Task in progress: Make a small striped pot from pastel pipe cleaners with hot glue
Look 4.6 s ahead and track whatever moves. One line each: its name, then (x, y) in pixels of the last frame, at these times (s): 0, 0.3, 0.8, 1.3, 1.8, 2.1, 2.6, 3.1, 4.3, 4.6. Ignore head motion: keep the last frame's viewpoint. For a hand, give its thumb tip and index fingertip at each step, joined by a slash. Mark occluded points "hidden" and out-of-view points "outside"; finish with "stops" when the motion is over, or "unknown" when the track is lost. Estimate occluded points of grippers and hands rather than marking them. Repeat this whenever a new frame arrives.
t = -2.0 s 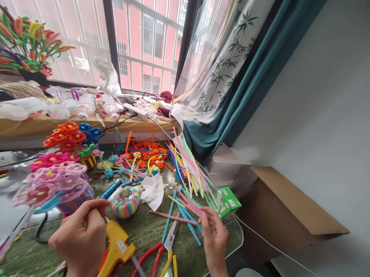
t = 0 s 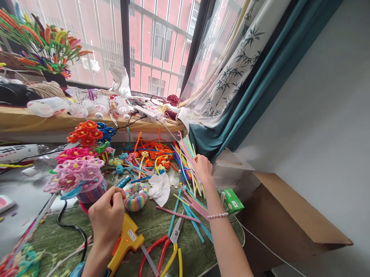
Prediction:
pink pipe cleaner: (178, 214) (178, 214) (178, 214) (178, 214) (178, 214) (178, 214) (178, 214) (175, 218) (137, 184) (137, 183)
left hand: (118, 195)/(124, 201) (119, 196)/(125, 200) (118, 196)/(124, 199) (117, 196)/(124, 201) (117, 196)/(125, 200) (119, 196)/(125, 199) (120, 195)/(127, 198) (116, 197)/(123, 200) (126, 187)/(124, 193) (127, 188)/(125, 195)
right hand: (196, 160)/(194, 162) (195, 163)/(194, 163) (196, 161)/(195, 162) (195, 166)/(194, 165) (199, 164)/(198, 160) (210, 174)/(206, 172) (182, 218)/(181, 218) (181, 218)/(181, 221) (138, 187)/(149, 197) (137, 187)/(147, 196)

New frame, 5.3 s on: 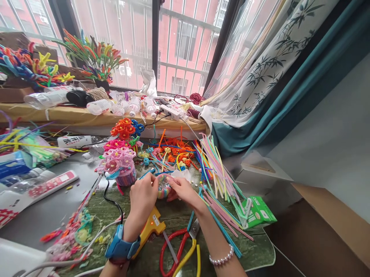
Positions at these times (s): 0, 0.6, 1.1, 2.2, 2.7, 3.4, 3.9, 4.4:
striped pastel pipe cleaner pot: (163, 189) (172, 178) (182, 197) (169, 190) (173, 194) stops
pink pipe cleaner: (163, 174) (171, 196) (177, 224) (168, 180) (177, 185) (203, 238) stops
light blue pipe cleaner: (214, 223) (214, 223) (214, 223) hidden hidden (213, 208) (179, 188) (170, 181)
left hand: (156, 178)/(155, 185) (156, 196)/(154, 208) (152, 209)/(155, 193) (158, 183)/(159, 185) (160, 179)/(158, 178) (195, 205)/(208, 195) (174, 188)/(173, 185) (162, 180)/(161, 186)
right hand: (166, 176)/(168, 189) (186, 194)/(175, 198) (188, 219)/(187, 203) (181, 184)/(179, 195) (204, 201)/(200, 199) (219, 205)/(217, 210) (185, 188)/(178, 188) (177, 185)/(176, 190)

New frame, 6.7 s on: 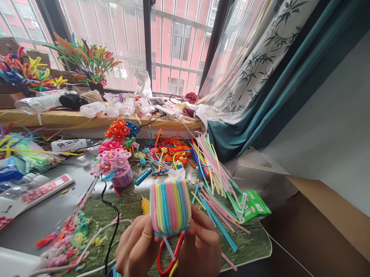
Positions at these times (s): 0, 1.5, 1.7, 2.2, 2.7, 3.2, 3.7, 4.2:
light blue pipe cleaner: hidden (160, 177) (161, 173) (161, 177) (161, 180) (162, 190) (163, 188) (163, 186)

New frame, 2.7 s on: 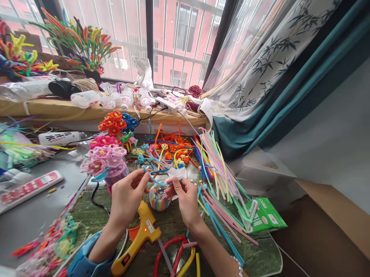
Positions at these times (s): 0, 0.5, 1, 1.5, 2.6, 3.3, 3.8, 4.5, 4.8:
light blue pipe cleaner: (160, 183) (161, 194) (162, 192) (162, 190) (161, 195) (160, 189) (158, 189) (161, 200) (145, 217)
light blue pipe cleaner: (190, 228) (190, 228) (190, 228) (190, 228) (190, 228) (190, 228) (188, 215) (187, 180) (173, 174)
left hand: (153, 175)/(151, 176) (154, 178)/(148, 193) (153, 180)/(147, 192) (153, 178)/(145, 192) (157, 178)/(148, 192) (149, 172)/(146, 182) (147, 171)/(145, 183) (154, 175)/(152, 184) (159, 179)/(158, 184)
right hand: (174, 177)/(167, 184) (171, 178)/(169, 191) (174, 178)/(175, 192) (174, 178)/(178, 193) (170, 183)/(177, 199) (216, 221)/(213, 222) (191, 210)/(190, 215) (190, 171)/(192, 169) (186, 163)/(183, 162)

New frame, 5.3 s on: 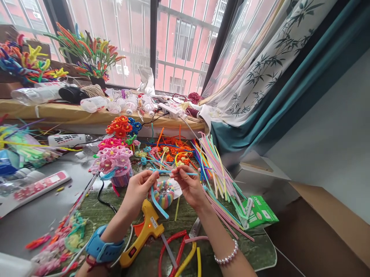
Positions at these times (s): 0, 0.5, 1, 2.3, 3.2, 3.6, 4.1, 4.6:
light blue pipe cleaner: (156, 203) (157, 204) (150, 214) (133, 227) (134, 226) (134, 227) (135, 228) (139, 217)
light blue pipe cleaner: (176, 173) (182, 171) (179, 181) (171, 186) (168, 186) stops
left hand: (161, 172)/(159, 182) (161, 174)/(159, 176) (160, 176)/(158, 183) (166, 186)/(161, 199) (164, 182)/(156, 193) (164, 183)/(163, 186) (166, 183)/(167, 186) (165, 182)/(164, 184)
right hand: (180, 171)/(178, 170) (186, 167)/(184, 166) (199, 161)/(191, 167) (166, 188)/(165, 188) (164, 189)/(164, 187) (164, 190)/(164, 188) (162, 192)/(161, 190) (169, 186)/(166, 190)

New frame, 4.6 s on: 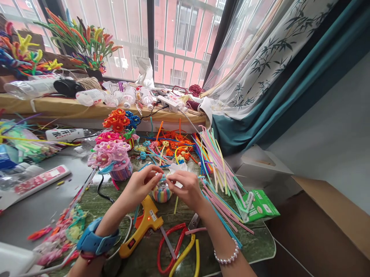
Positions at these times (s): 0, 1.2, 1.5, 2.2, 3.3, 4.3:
light blue pipe cleaner: (137, 211) (160, 178) (158, 176) (160, 177) (156, 179) (156, 180)
light blue pipe cleaner: (166, 178) (185, 180) (184, 179) (183, 183) stops
left hand: (163, 176)/(162, 178) (164, 178)/(161, 182) (160, 175)/(154, 184) (165, 182)/(157, 188) (161, 181)/(153, 186) (163, 181)/(154, 190)
right hand: (167, 180)/(165, 184) (170, 177)/(170, 183) (174, 174)/(173, 179) (173, 180)/(175, 183) (170, 183)/(177, 186) (168, 183)/(172, 194)

